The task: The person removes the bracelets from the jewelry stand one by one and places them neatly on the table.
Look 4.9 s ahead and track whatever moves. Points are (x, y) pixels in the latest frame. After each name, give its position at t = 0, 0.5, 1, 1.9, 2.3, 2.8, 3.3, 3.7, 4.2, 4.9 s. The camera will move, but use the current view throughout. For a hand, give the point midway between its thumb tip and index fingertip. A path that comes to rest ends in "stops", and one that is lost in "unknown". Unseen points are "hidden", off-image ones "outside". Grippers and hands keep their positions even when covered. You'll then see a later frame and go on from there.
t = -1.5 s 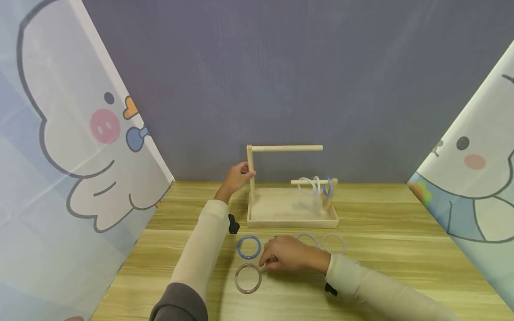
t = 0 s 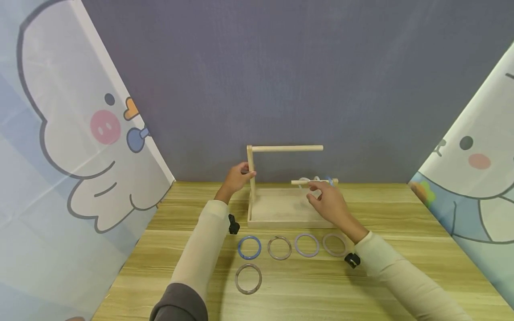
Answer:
white bracelet: (307, 185) (307, 186) (308, 187) (307, 188) (306, 188) (306, 188) (304, 185) (304, 182) (302, 184) (297, 184)
right hand: (308, 192) (313, 188) (311, 189) (306, 192) (302, 193) (303, 193) (302, 192) (303, 189) (301, 190) (295, 191)

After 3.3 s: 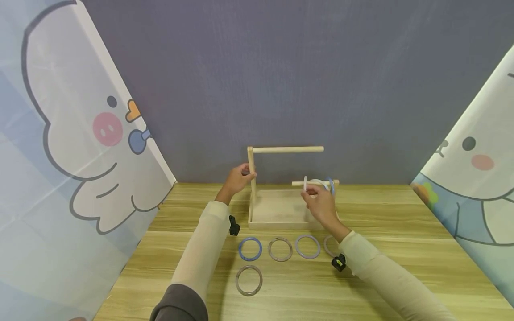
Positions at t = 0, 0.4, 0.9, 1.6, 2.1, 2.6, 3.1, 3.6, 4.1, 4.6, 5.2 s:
white bracelet: (305, 186) (305, 183) (303, 185) (298, 185) (294, 188) (291, 190) (289, 195) (281, 211) (280, 234) (280, 251) (281, 268)
right hand: (303, 194) (304, 190) (302, 191) (296, 192) (294, 197) (292, 199) (290, 207) (285, 222) (287, 249) (287, 267) (291, 285)

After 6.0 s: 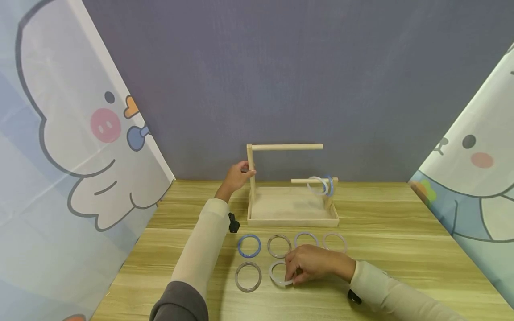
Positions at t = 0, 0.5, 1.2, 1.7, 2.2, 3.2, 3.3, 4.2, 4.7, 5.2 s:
right hand: (291, 292) (293, 296) (293, 296) (293, 266) (294, 248) (309, 210) (313, 205) (325, 193) (323, 192) (319, 194)

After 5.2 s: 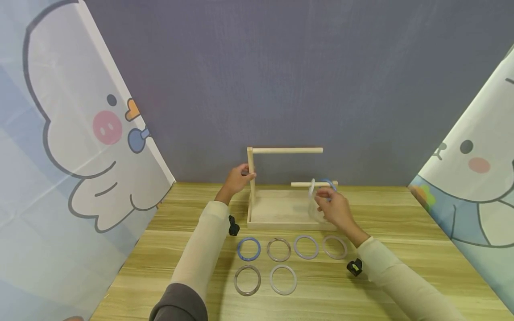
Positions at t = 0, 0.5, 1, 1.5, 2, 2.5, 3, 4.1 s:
right hand: (318, 197) (313, 196) (308, 197) (312, 198) (313, 196) (313, 196) (313, 192) (310, 193)

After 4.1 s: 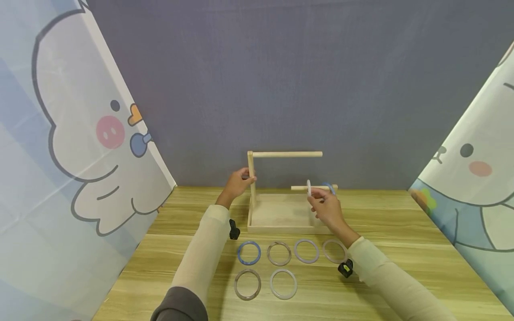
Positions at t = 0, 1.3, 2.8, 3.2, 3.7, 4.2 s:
white bracelet: (309, 190) (303, 189) (291, 194) (289, 199) (289, 209) (292, 221)
right hand: (309, 196) (303, 196) (292, 200) (291, 207) (292, 220) (295, 232)

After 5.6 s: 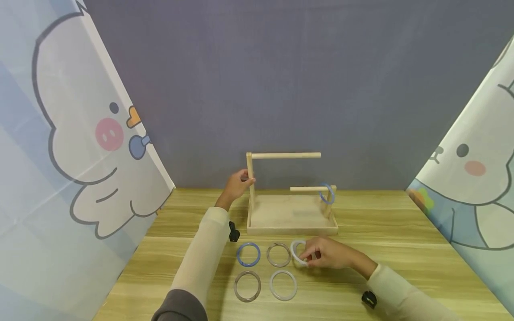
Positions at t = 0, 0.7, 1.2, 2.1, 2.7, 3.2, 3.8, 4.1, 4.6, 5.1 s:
white bracelet: (302, 253) (306, 272) (309, 277) (312, 281) stops
left hand: (253, 177) (253, 177) (253, 177) (253, 177) (252, 176) (253, 177) (254, 185) stops
right hand: (304, 271) (311, 291) (314, 300) (323, 304) (320, 292) (316, 256) (326, 210) (335, 200) (336, 198) (331, 200)

